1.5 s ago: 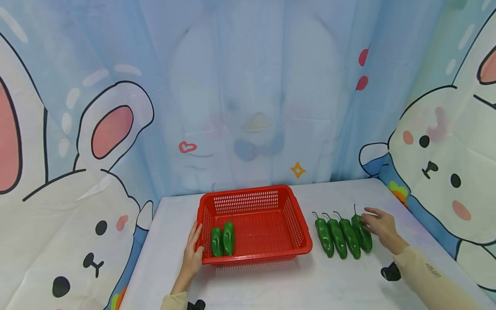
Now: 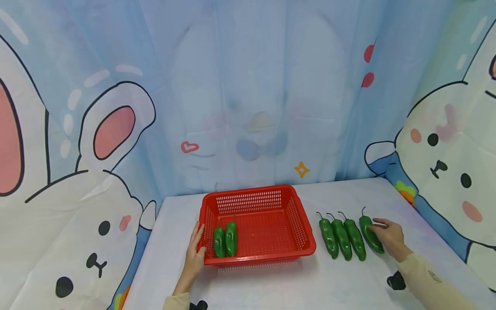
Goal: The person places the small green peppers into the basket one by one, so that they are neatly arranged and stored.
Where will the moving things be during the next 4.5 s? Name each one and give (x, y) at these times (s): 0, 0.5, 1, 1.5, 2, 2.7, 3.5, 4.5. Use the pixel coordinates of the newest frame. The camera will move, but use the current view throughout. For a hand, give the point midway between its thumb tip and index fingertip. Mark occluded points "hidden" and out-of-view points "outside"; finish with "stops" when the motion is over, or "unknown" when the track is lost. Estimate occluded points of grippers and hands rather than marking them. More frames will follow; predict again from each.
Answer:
small green pepper: (370, 235) (369, 233) (366, 221) (364, 214) (354, 212) (336, 208) (312, 206) (285, 211)
right hand: (383, 222) (381, 222) (380, 212) (379, 206) (368, 202) (350, 198) (326, 195) (299, 201)

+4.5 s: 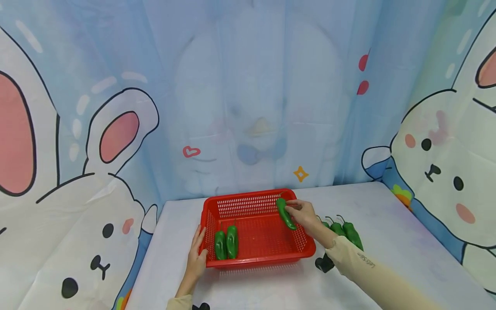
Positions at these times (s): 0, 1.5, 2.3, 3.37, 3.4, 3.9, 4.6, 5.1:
small green pepper: (285, 214) (256, 235) (250, 237) (243, 241) stops
right hand: (299, 204) (272, 223) (265, 226) (264, 228) (264, 228) (262, 224) (262, 209) (283, 204)

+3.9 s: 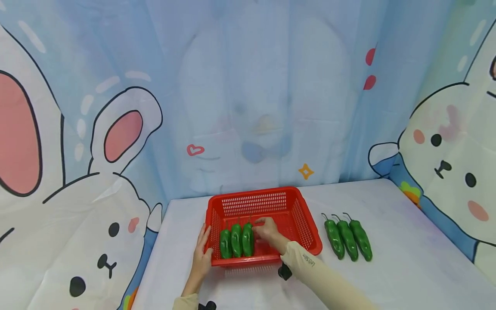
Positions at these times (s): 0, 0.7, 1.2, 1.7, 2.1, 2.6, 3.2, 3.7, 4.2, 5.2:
right hand: (267, 222) (267, 207) (288, 202) (309, 196) (331, 195) (358, 198) (373, 208) (374, 215) (373, 221) (373, 224)

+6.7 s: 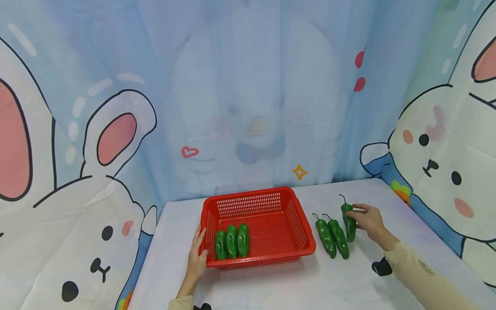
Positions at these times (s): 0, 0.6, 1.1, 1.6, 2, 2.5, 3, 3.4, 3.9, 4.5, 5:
small green pepper: (350, 222) (344, 213) (329, 207) (310, 205) (298, 207) (281, 211) (272, 216) (266, 224) (258, 229) (256, 235) (255, 238)
right hand: (361, 208) (357, 198) (341, 192) (322, 189) (310, 192) (294, 196) (285, 201) (278, 208) (270, 213) (269, 219) (268, 221)

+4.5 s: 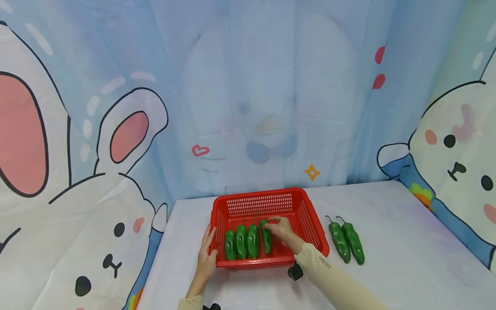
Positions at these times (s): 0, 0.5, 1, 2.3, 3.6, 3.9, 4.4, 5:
right hand: (279, 220) (279, 223) (279, 223) (281, 209) (309, 196) (319, 193) (341, 197) (360, 206)

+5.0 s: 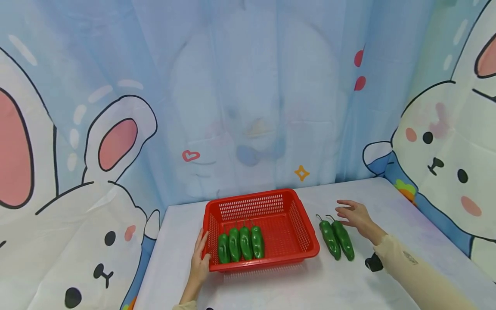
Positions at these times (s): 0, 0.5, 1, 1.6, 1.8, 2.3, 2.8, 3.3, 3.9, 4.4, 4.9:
small green pepper: (343, 240) (343, 240) (343, 240) (343, 241) (343, 241) (342, 240) (342, 231) (354, 257) (354, 257) (354, 257) (360, 267)
right hand: (348, 204) (353, 211) (352, 218) (354, 220) (353, 220) (351, 221) (351, 212) (349, 211) (349, 221) (357, 232) (357, 237)

